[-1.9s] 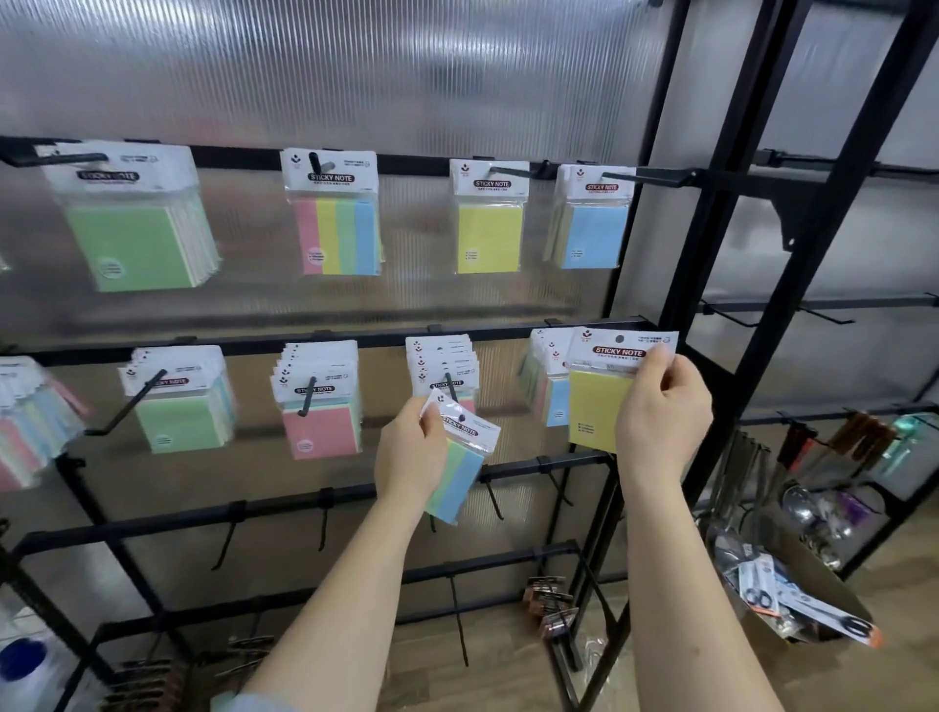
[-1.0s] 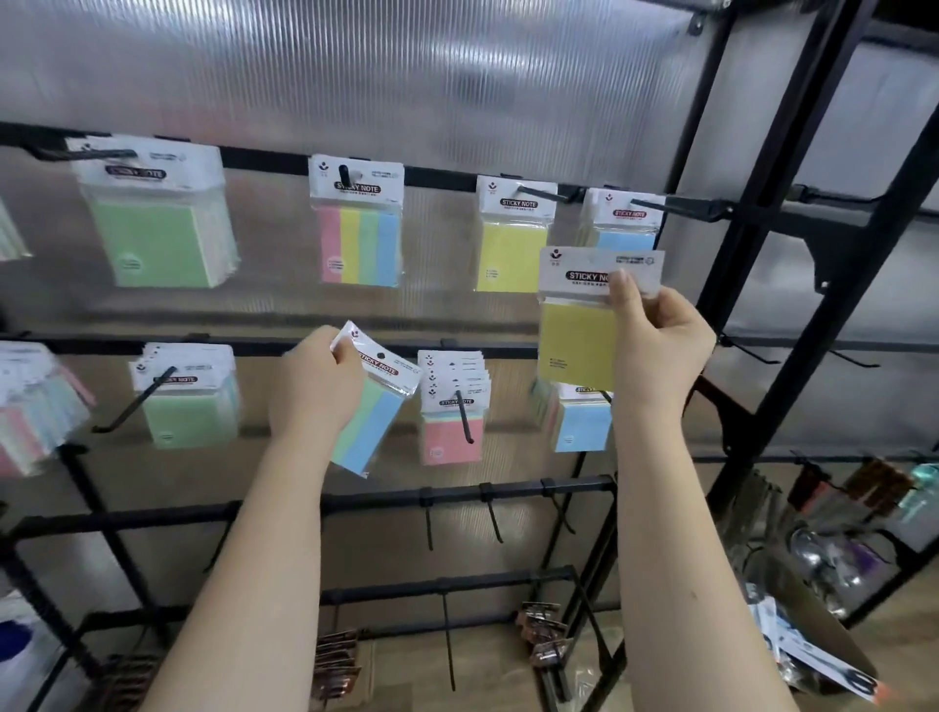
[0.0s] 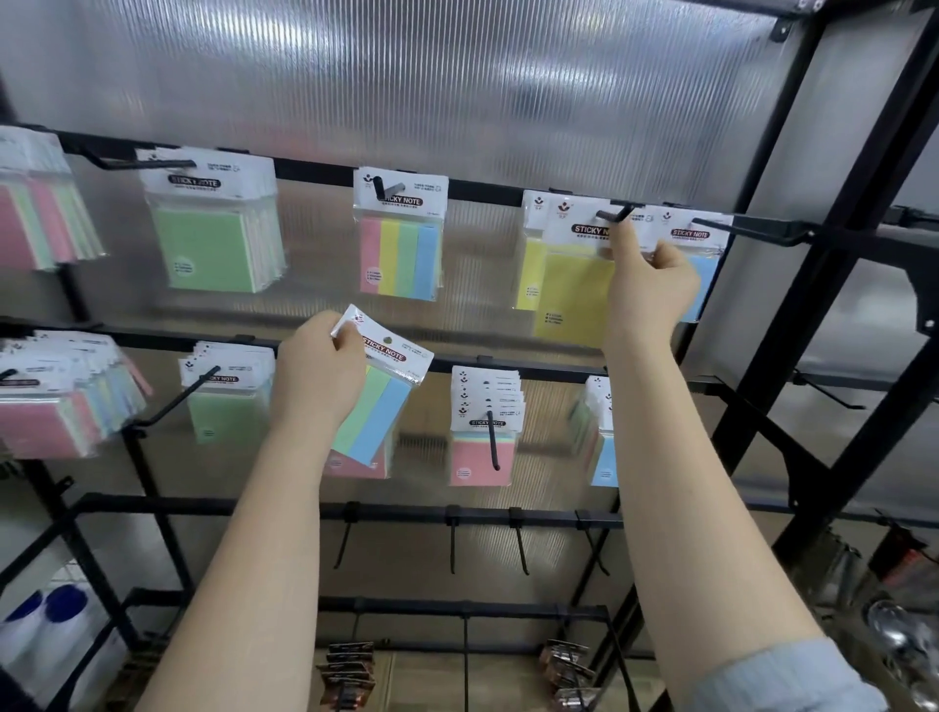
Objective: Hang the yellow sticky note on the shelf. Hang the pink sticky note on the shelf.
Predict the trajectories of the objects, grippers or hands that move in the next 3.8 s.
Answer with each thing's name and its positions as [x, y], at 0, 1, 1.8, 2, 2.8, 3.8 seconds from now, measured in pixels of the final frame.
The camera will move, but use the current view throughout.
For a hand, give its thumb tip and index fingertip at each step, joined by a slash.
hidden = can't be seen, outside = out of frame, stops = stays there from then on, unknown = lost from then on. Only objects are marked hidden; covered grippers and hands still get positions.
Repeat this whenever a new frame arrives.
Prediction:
yellow sticky note pack: [590, 273] [559, 255] stops
multicolor striped sticky note pack: [371, 388] [364, 342] [362, 248] [366, 252] [380, 258] [400, 237]
left hand: [337, 324]/[336, 354] [339, 272]/[351, 295] [334, 169]/[338, 206] [344, 170]/[338, 209] [366, 185]/[362, 222] [388, 185]/[365, 194]
right hand: [616, 217]/[648, 272] [601, 261]/[612, 265] [539, 430]/[516, 447] [524, 434]/[510, 437] [509, 422]/[520, 413] [501, 420]/[516, 429]

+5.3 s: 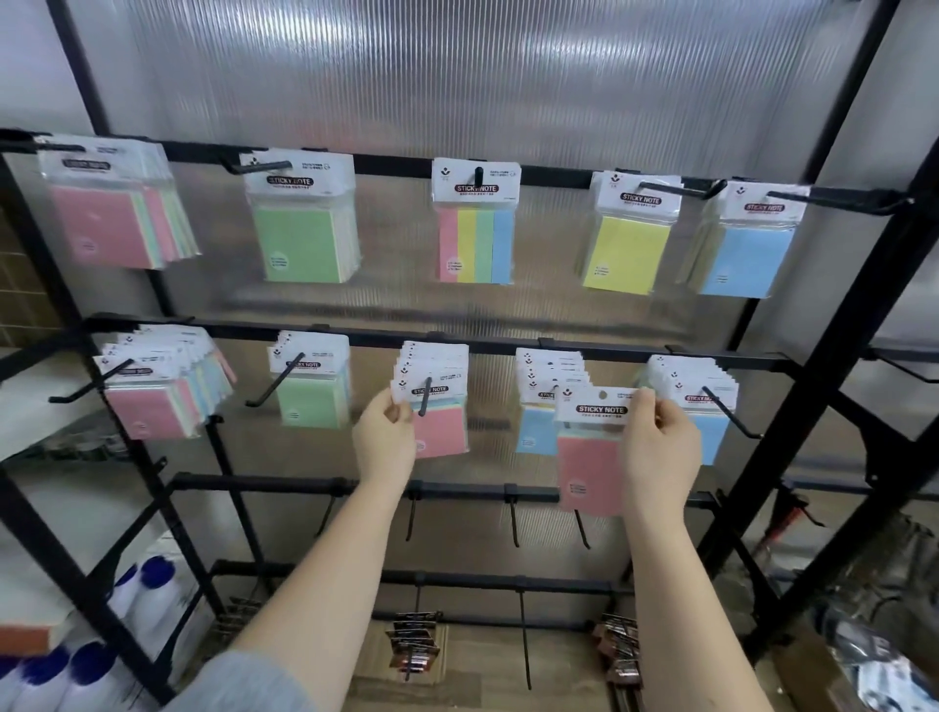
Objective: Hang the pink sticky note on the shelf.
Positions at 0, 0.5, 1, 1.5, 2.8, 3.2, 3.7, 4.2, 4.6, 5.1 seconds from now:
pink sticky note pack: [602, 451] [597, 432] [601, 451] [619, 491] [184, 422] [215, 357] [208, 354] [194, 354] [192, 344] [148, 319]
pink sticky note pack: [433, 418] [429, 436] [388, 484] [333, 579] outside outside outside outside outside outside
left hand: [399, 402]/[410, 395] [396, 397]/[406, 425] [373, 403]/[378, 433] [283, 460]/[303, 476] outside outside outside [34, 146]/[17, 167] [52, 156]/[41, 164] [78, 316]/[99, 315]
right hand: [648, 390]/[643, 433] [641, 366]/[642, 421] [665, 375]/[639, 411] [676, 410]/[666, 468] [204, 340]/[214, 401] [232, 279]/[230, 328] [217, 279]/[228, 334] [208, 280]/[207, 336] [204, 276]/[197, 327] [144, 249]/[135, 278]

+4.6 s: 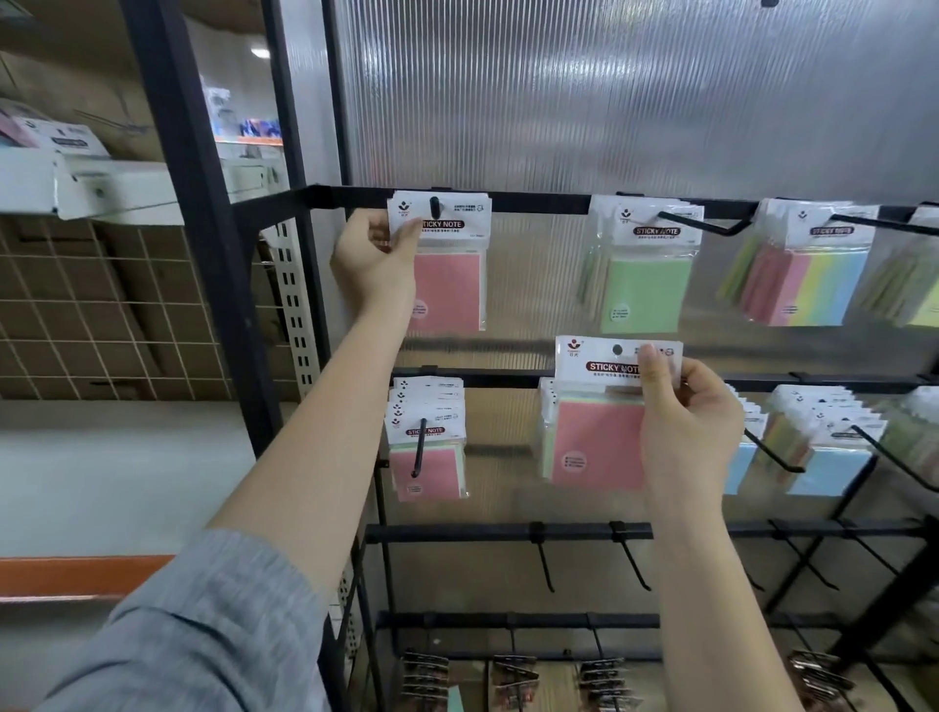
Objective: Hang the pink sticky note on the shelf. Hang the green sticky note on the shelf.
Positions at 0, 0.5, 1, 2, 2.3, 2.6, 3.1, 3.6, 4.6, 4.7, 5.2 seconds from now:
pink sticky note pack: [612, 414] [581, 390] [484, 271] [451, 281] [448, 268] [438, 267] stops
pink sticky note pack: [442, 263] [408, 273] [408, 273] hidden hidden hidden hidden hidden hidden hidden hidden
pink sticky note pack: [424, 460] [424, 460] [424, 460] [424, 460] [424, 460] [424, 460] [431, 465] [425, 470] [413, 514] [430, 502] [493, 458]
left hand: [412, 215]/[398, 224] [386, 378]/[393, 375] [373, 457]/[394, 453] [382, 463]/[385, 451] [383, 460]/[390, 451] [387, 454]/[391, 448] [401, 452]/[391, 457] [397, 445]/[407, 460] [383, 474]/[385, 482] [403, 458]/[401, 473] [448, 413]/[460, 442]
right hand: [651, 342]/[648, 398] [608, 318]/[598, 350] [477, 198]/[491, 213] [457, 198]/[473, 249] [459, 201]/[487, 235] [456, 203]/[477, 225] [543, 306]/[544, 315] [614, 420]/[606, 427] [652, 477]/[642, 472] [659, 471]/[649, 464] [621, 419]/[621, 406]

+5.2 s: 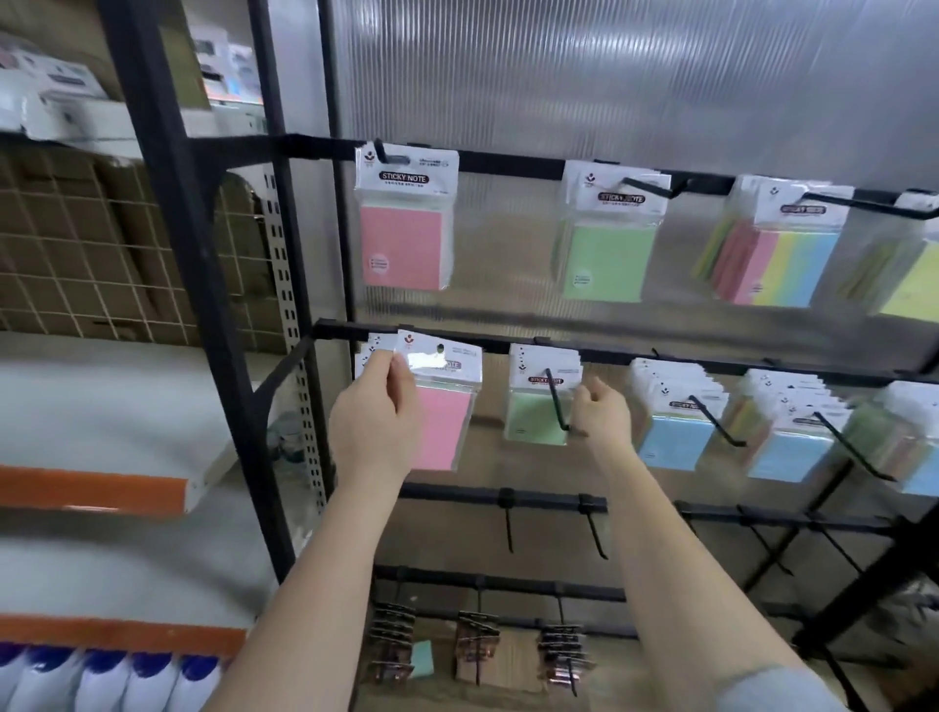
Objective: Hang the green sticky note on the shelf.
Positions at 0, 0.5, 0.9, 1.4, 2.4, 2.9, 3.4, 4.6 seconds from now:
pink sticky note pack: [434, 402] [416, 394] [410, 389] [409, 392] [449, 381] [447, 374] [448, 364] [397, 338]
green sticky note pack: [540, 407] [532, 412] [548, 438] [583, 478] [671, 249] [648, 256] [620, 242] [615, 239]
left hand: [396, 357]/[405, 386] [378, 349]/[386, 372] [371, 339]/[382, 362] [373, 338]/[381, 367] [422, 332]/[426, 359] [421, 323]/[426, 354] [420, 311]/[425, 341] [364, 279]/[363, 320]
right hand: [584, 388]/[589, 377] [557, 393]/[552, 414] [584, 410]/[562, 427] [620, 423]/[627, 465] [710, 180]/[729, 249] [683, 188]/[711, 250] [647, 198]/[666, 227] [605, 365]/[580, 371]

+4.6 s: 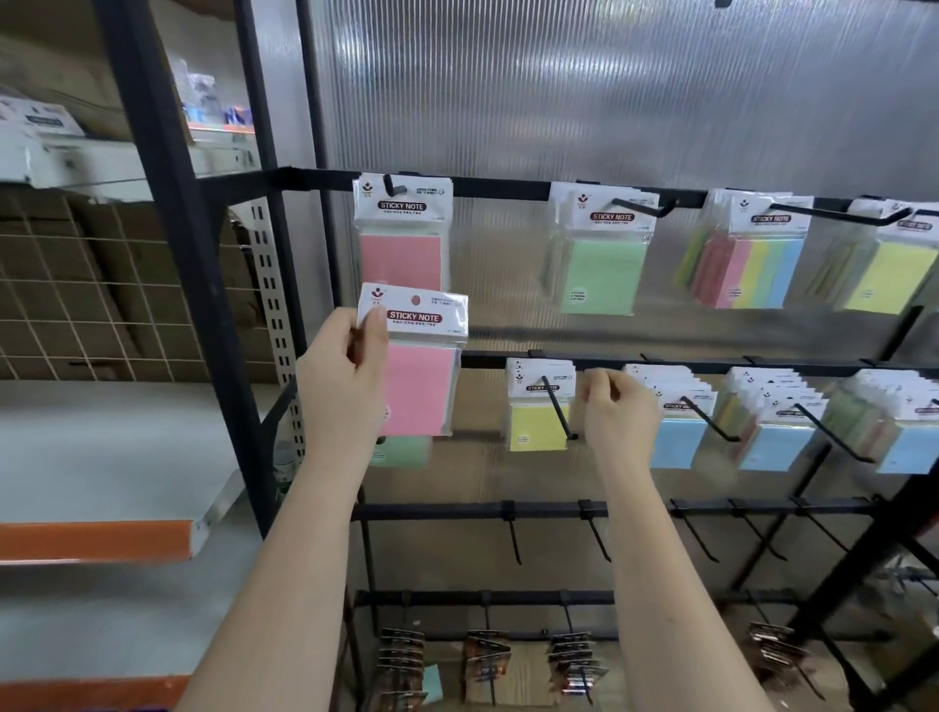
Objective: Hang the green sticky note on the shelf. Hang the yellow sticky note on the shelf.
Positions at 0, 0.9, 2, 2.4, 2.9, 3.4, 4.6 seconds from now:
pink sticky note pack: [411, 363] [395, 249] [406, 247] stops
yellow sticky note pack: [540, 414] [540, 414] [540, 414] [540, 414] [540, 414] [540, 415] [579, 478]
left hand: [378, 307]/[379, 348] [348, 184]/[352, 226] [383, 193]/[366, 214] [369, 251]/[365, 255] [375, 358]/[380, 356] [372, 380]/[370, 376] [352, 403]/[353, 392]
right hand: [605, 374]/[582, 381] [556, 403]/[560, 390] [553, 398]/[561, 386] [572, 400]/[569, 392] [585, 401]/[571, 396] [569, 402]/[572, 396] [605, 431]/[601, 460]

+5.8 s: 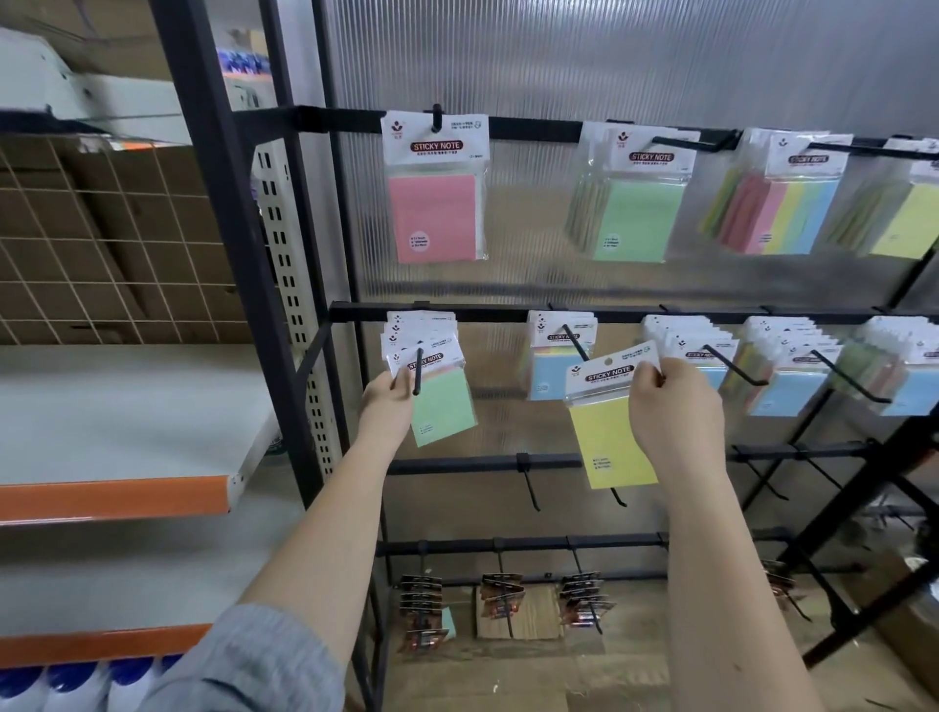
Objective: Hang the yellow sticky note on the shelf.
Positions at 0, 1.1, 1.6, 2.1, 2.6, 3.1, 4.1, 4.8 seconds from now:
yellow sticky note pack: [618, 417] [591, 425] [683, 408] [847, 355] [862, 342] [841, 337] [855, 333] [899, 355]
green sticky note pack: [434, 392] [391, 424] [483, 359] [651, 285] [724, 199] [693, 219] [644, 199] [644, 199]
left hand: [402, 366]/[413, 394] [376, 345]/[370, 390] [462, 287]/[442, 334] [619, 215]/[621, 272] [713, 127]/[721, 173] [697, 143]/[685, 178] [633, 181]/[591, 171] [656, 306]/[650, 312]
right hand: [655, 367]/[649, 400] [662, 370]/[632, 419] [764, 349]/[740, 405] [902, 281]/[899, 341] [899, 268]/[906, 325] [881, 268]/[891, 323] [902, 267]/[906, 326] outside/[920, 356]

